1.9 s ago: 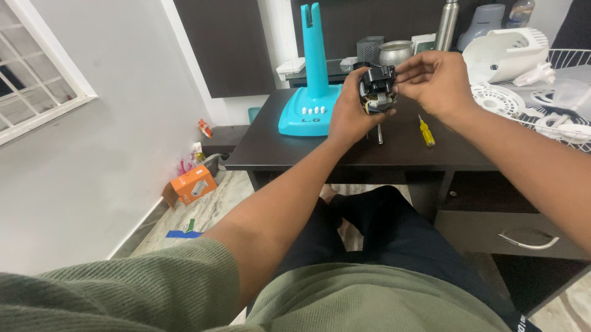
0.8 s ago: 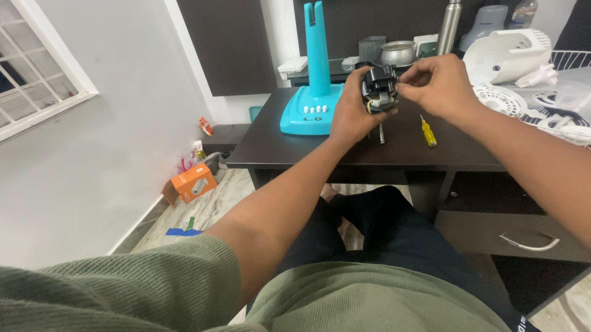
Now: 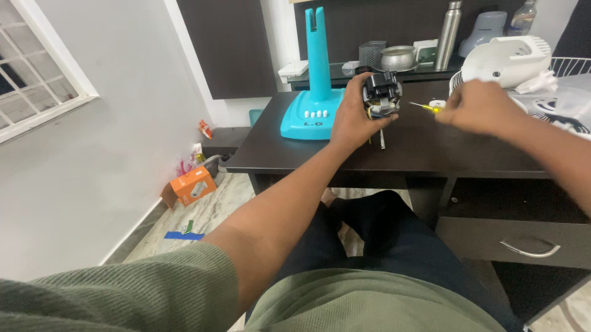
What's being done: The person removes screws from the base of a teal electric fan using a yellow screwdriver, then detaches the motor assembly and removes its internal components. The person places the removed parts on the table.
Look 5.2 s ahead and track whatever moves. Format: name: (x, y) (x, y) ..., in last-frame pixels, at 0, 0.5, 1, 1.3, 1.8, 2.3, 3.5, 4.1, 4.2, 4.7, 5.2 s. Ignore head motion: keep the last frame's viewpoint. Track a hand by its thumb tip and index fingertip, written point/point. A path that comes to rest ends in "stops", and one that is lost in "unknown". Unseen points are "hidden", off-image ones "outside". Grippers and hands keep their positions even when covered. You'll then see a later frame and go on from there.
yellow screwdriver: (434, 109) (442, 69) (437, 71) (434, 71) (433, 74) (430, 70) (421, 75) (422, 74) (425, 71) stops
right hand: (441, 119)/(454, 114) (441, 78)/(441, 64) (437, 81)/(432, 63) (432, 84)/(428, 68) (422, 82)/(433, 65) (415, 85)/(429, 65) (424, 91)/(424, 60) (428, 85)/(424, 61) (422, 82)/(433, 63) (418, 84)/(430, 62) (416, 83)/(432, 64)

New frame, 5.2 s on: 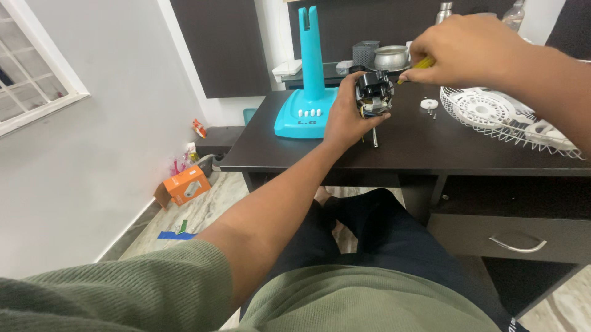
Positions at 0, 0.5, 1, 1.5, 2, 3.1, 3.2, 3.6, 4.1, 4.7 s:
right hand: (410, 80)/(426, 62) (408, 81)/(425, 59) (412, 82)/(422, 59) (427, 78)/(421, 58) (427, 79)/(424, 59) (420, 74)/(417, 57) (419, 75)/(419, 57) (422, 77)/(419, 58) (421, 83)/(420, 70) (417, 86)/(422, 70)

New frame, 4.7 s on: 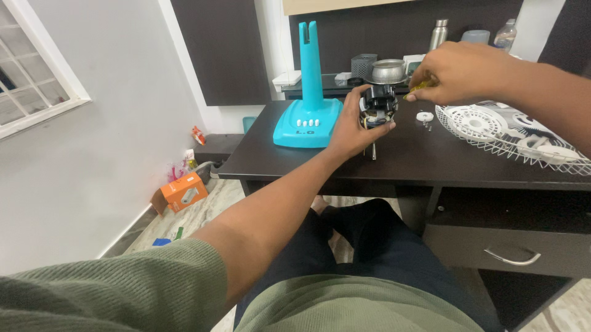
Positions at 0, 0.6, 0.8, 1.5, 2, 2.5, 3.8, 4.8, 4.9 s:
black and silver fan motor assembly: (378, 106) (376, 106) (377, 105) (374, 107) (384, 111) (399, 130) (399, 131) (372, 106) (370, 106)
yellow screwdriver: (420, 88) (421, 84) (418, 84) (413, 79) (422, 91) (443, 130) (430, 146) (431, 101) (427, 100)
left hand: (393, 127)/(371, 89) (394, 127)/(370, 90) (395, 127)/(369, 89) (392, 131)/(368, 91) (394, 137)/(377, 95) (397, 157)/(401, 113) (395, 156)/(399, 115) (391, 126)/(371, 96) (388, 123)/(369, 95)
right hand: (413, 100)/(418, 85) (416, 101)/(418, 89) (415, 99)/(413, 84) (407, 97)/(403, 89) (414, 107)/(415, 100) (430, 143)/(427, 132) (436, 144)/(431, 157) (423, 111)/(419, 99) (420, 112)/(418, 99)

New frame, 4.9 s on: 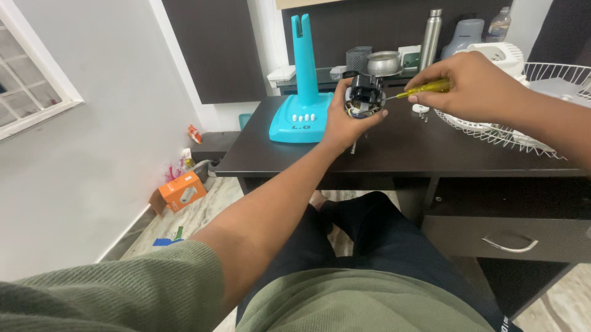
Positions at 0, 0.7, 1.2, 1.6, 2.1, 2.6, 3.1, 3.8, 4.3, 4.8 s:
yellow screwdriver: (422, 89) (420, 90) (420, 97) (422, 95) (421, 91) (421, 93) (412, 110) (418, 109) (414, 111) (415, 135)
left hand: (384, 114)/(364, 86) (385, 116)/(364, 87) (388, 120)/(367, 86) (388, 122)/(367, 86) (388, 120)/(367, 85) (388, 121)/(366, 85) (388, 125)/(369, 88) (389, 125)/(370, 91) (390, 122)/(368, 87) (378, 105)/(346, 79)
right hand: (415, 101)/(414, 89) (408, 99)/(410, 88) (409, 105)/(414, 92) (410, 105)/(416, 95) (411, 100)/(415, 91) (412, 101)/(415, 95) (410, 123)/(415, 108) (408, 115)/(418, 112) (420, 115)/(417, 122) (411, 142)/(418, 133)

